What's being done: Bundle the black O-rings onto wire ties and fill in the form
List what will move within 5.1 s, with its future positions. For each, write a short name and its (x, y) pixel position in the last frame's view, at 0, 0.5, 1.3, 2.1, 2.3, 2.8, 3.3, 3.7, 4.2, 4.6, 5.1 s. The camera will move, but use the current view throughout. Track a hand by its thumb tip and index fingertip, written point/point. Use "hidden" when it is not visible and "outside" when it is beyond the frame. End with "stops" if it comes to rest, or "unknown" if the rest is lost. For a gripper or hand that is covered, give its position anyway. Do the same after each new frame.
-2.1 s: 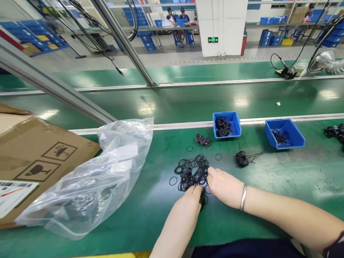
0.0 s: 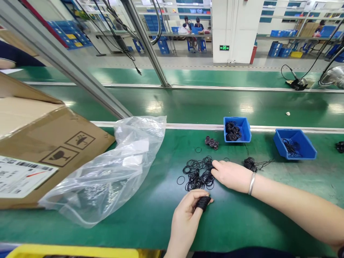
stack of black O-rings: (203, 203) (204, 202) (228, 185) (235, 179) (234, 178) (232, 181) (235, 183) (236, 184) (236, 187) (237, 186) (229, 183)
left hand: (202, 204)/(207, 199) (200, 203)/(209, 198) (227, 185)/(234, 175) (239, 177)/(242, 172) (238, 178)/(240, 171) (228, 182)/(240, 171) (232, 182)/(242, 179) (228, 182)/(240, 176) (227, 185)/(239, 180) (228, 185)/(241, 179) (229, 180)/(238, 176)
right hand: (217, 175)/(218, 177) (217, 181)/(219, 180) (235, 187)/(237, 185) (248, 166)/(250, 171) (243, 171)/(246, 176) (239, 183)/(242, 187) (241, 185)/(241, 189) (243, 183)/(242, 188) (244, 186)/(241, 188) (246, 181)/(245, 189) (252, 169)/(250, 176)

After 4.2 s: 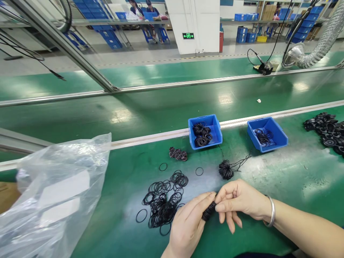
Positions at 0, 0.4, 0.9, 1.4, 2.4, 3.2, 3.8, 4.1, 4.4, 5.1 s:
stack of black O-rings: (209, 211) (210, 210) (199, 211) (207, 211) (200, 208) (208, 210) (197, 214) (199, 203) (202, 207) (199, 207)
bundle of black O-rings: hidden hidden (219, 185) (228, 189) (231, 177) (226, 188) (228, 184) (226, 180) (231, 180) (231, 176)
left hand: (201, 208)/(214, 199) (202, 209)/(215, 198) (200, 204)/(209, 198) (205, 206)/(214, 199) (204, 200)/(209, 194) (205, 204)/(216, 193) (202, 203)/(209, 197) (202, 195)/(205, 190) (205, 200)/(211, 193) (206, 199)/(210, 192)
right hand: (217, 210)/(217, 209) (218, 203)/(221, 210) (225, 184)/(225, 190) (216, 218)/(217, 207) (228, 184)/(227, 186) (217, 216)/(221, 207) (222, 195)/(224, 199) (225, 183)/(224, 189) (220, 190)/(223, 196) (225, 182)/(225, 189)

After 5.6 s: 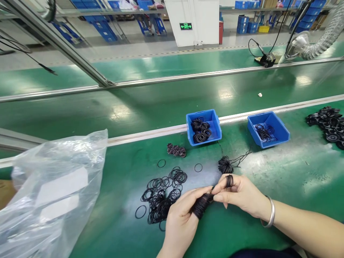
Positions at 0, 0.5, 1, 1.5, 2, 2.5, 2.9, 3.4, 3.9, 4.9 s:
bundle of black O-rings: (230, 181) (228, 181) (231, 175) (229, 183) (233, 171) (228, 185) (229, 179) (231, 175) (228, 181) (228, 182)
left hand: (206, 198)/(212, 191) (208, 200)/(215, 193) (204, 194)/(209, 190) (208, 199)/(215, 192) (203, 192)/(208, 189) (206, 199)/(212, 191) (206, 198)/(210, 192) (204, 195)/(210, 185) (206, 200)/(216, 188) (208, 200)/(216, 186)
right hand: (215, 200)/(214, 196) (217, 197)/(220, 200) (221, 185)/(222, 191) (214, 204)/(220, 201) (226, 179)/(225, 183) (213, 206)/(212, 200) (220, 189)/(221, 194) (219, 188)/(220, 192) (216, 198)/(218, 201) (214, 197)/(217, 202)

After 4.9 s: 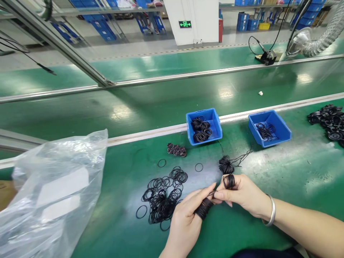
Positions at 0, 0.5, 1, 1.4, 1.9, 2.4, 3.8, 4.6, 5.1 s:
stack of black O-rings: (204, 208) (199, 203) (203, 205) (206, 205) (195, 198) (201, 203) (203, 205) (205, 208) (200, 202)
bundle of black O-rings: (229, 181) (233, 172) (229, 184) (226, 183) (229, 172) (231, 176) (230, 175) (227, 182) (230, 174)
left hand: (208, 200)/(217, 186) (204, 193)/(211, 189) (206, 199)/(214, 186) (203, 201)/(216, 184) (201, 192)/(207, 183) (203, 196)/(212, 186) (206, 199)/(214, 185) (209, 201)/(217, 186) (204, 196)/(212, 190)
right hand: (215, 197)/(218, 202) (223, 178)/(225, 188) (212, 200)/(212, 200) (213, 204)/(215, 201) (224, 182)/(221, 185) (220, 184)/(219, 191) (220, 183)/(218, 193) (216, 194)/(221, 203) (219, 183)/(221, 192)

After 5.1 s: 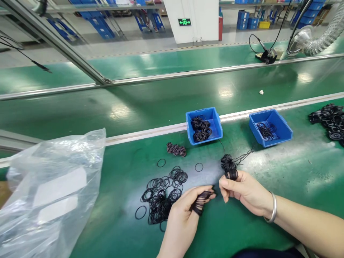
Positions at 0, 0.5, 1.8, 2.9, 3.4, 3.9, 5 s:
bundle of black O-rings: (231, 174) (227, 185) (230, 176) (229, 170) (227, 183) (230, 170) (229, 169)
left hand: (204, 197)/(212, 190) (205, 201)/(216, 187) (205, 198)/(213, 188) (201, 193)/(206, 184) (206, 200)/(214, 187) (202, 195)/(210, 185) (202, 194)/(209, 185)
right hand: (220, 183)/(222, 193) (215, 204)/(218, 205) (220, 185)/(223, 194) (224, 180)/(219, 185) (215, 196)/(217, 198) (223, 181)/(219, 186) (223, 180)/(219, 186)

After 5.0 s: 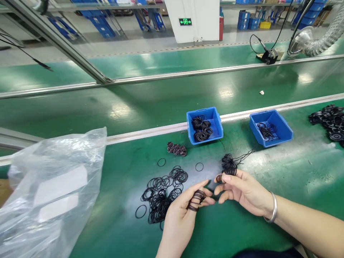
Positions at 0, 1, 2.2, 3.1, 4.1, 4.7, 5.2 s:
stack of black O-rings: (196, 201) (204, 206) (201, 205) (204, 205) (204, 203) (200, 204) hidden
bundle of black O-rings: (230, 169) (227, 181) (227, 177) (225, 185) (224, 187) (228, 179) (230, 178)
left hand: (202, 194)/(209, 185) (207, 199)/(216, 185) (204, 198)/(213, 185) (208, 199)/(218, 186) (208, 199)/(218, 189) (204, 196)/(211, 187) (195, 212)/(204, 213)
right hand: (224, 180)/(219, 185) (217, 193)/(218, 199) (219, 186)/(218, 194) (214, 202)/(218, 206) (212, 202)/(215, 204) (218, 191)/(220, 197) (221, 187)/(222, 194)

